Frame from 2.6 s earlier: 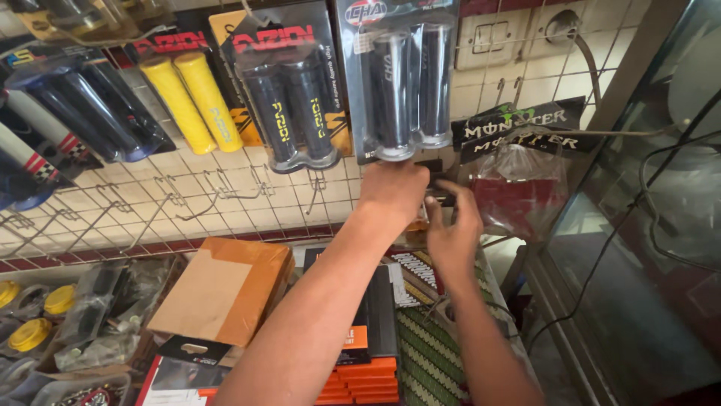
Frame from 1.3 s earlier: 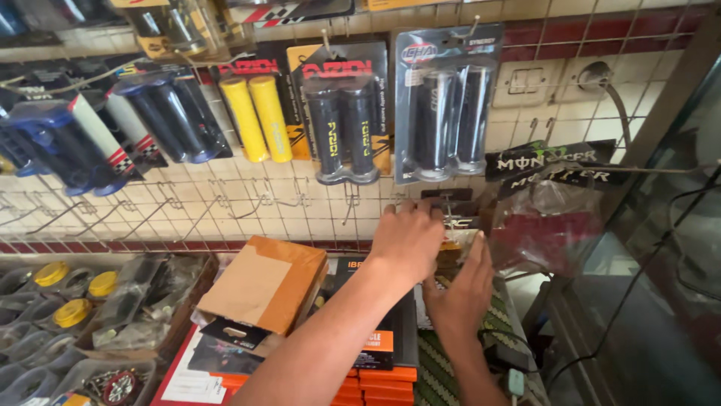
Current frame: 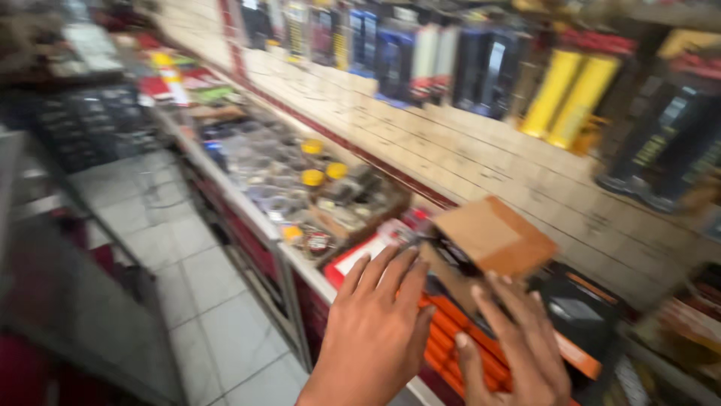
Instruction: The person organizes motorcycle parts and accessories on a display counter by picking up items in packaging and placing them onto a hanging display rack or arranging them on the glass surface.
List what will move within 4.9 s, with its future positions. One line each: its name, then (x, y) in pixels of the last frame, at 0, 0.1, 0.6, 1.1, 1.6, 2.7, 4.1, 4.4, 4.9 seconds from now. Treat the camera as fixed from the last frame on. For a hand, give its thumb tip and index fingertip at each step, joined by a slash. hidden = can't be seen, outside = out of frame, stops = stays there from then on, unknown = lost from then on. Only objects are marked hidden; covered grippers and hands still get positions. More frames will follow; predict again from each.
left hand: (427, 313)/(421, 264) (382, 321)/(372, 272) outside/(135, 381) outside outside unknown
right hand: (467, 334)/(481, 292) (418, 335)/(424, 294) (188, 400)/(172, 358) outside outside unknown

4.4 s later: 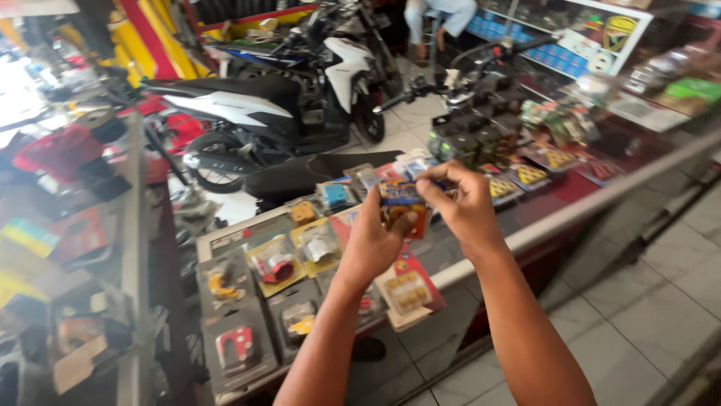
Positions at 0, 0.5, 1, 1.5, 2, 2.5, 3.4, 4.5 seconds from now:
orange-gold part in bright blue header pack: (403, 209) (563, 304) (656, 382) outside outside hidden hidden hidden
left hand: (414, 214)/(398, 194) (559, 288)/(553, 281) (657, 358)/(653, 359) outside outside unknown
right hand: (420, 185)/(419, 182) (560, 293)/(560, 292) (659, 375)/(655, 376) outside outside unknown

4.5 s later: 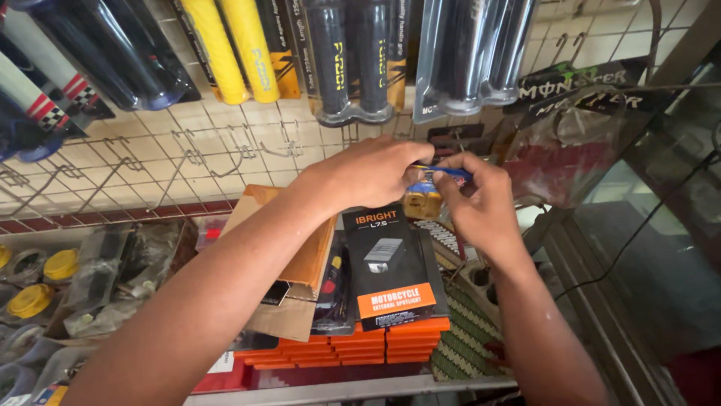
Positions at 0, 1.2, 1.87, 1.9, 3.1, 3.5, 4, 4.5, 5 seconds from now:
orange-gold part in bright blue header pack: (426, 191) (413, 178) (427, 167) (428, 168) (417, 141) (412, 145) stops
left hand: (418, 178)/(424, 168) (379, 186)/(395, 157) (405, 163)/(406, 149) (404, 162)/(404, 153) (396, 160)/(393, 149) (393, 124)/(388, 129) (406, 183)/(402, 143) (316, 211)/(296, 187) (314, 214)/(292, 185)
right hand: (439, 177)/(438, 173) (426, 166)/(427, 155) (428, 184)/(441, 142) (430, 186)/(442, 143) (417, 190)/(408, 171) (411, 188)/(402, 163) (420, 194)/(407, 177) (450, 176)/(452, 146) (431, 177)/(421, 165)

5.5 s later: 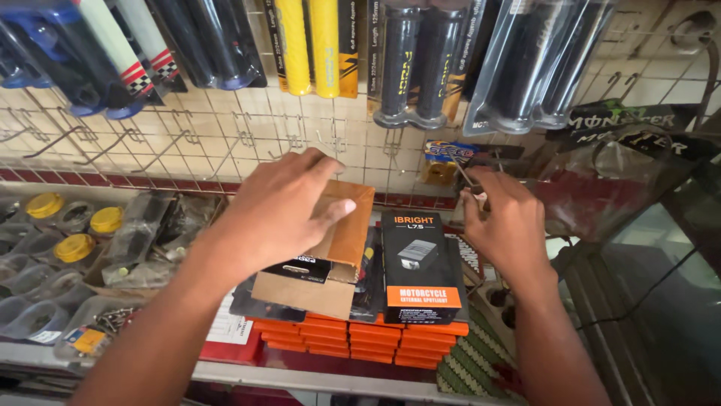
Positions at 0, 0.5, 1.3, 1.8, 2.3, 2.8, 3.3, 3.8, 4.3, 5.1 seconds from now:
left hand: (348, 208)/(333, 168) (392, 215)/(372, 184) outside unknown
right hand: (467, 194)/(472, 172) (442, 228)/(449, 195) outside outside unknown

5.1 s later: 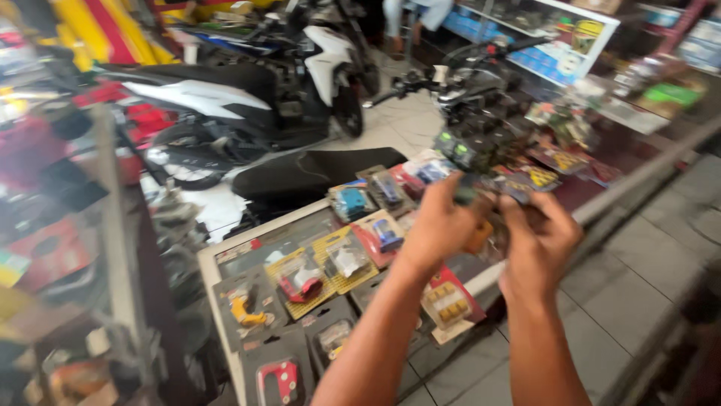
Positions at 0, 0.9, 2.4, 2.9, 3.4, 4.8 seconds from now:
gold part in teal header pack: (482, 218) outside hidden hidden hidden hidden
left hand: (489, 196)/(484, 190) outside unknown
right hand: (507, 200)/(512, 196) outside unknown

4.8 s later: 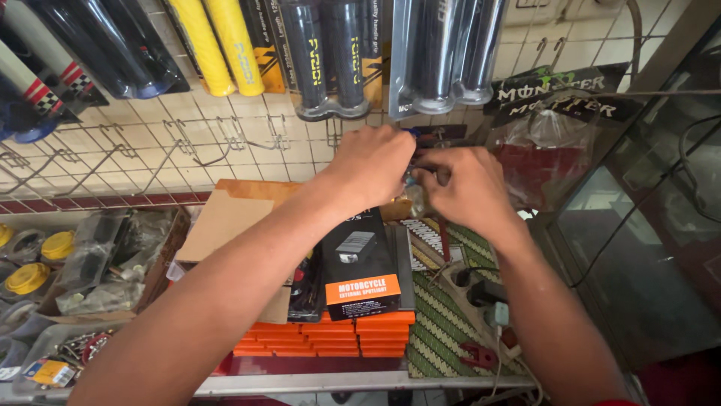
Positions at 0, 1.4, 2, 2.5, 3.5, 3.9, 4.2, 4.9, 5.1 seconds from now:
gold part in teal header pack: (406, 194) (399, 161) (397, 165) (395, 165) (383, 182) (383, 182) hidden hidden hidden
left hand: (395, 180)/(398, 154) (382, 150)/(386, 142) (379, 150)/(386, 141) (377, 149)/(388, 139) (337, 216)/(324, 167) (162, 358)/(115, 335) outside outside outside
right hand: (422, 175)/(418, 159) (452, 181)/(442, 155) (438, 182)/(433, 152) (438, 186)/(435, 151) (367, 213)/(353, 161) (217, 356)/(175, 305) outside outside outside

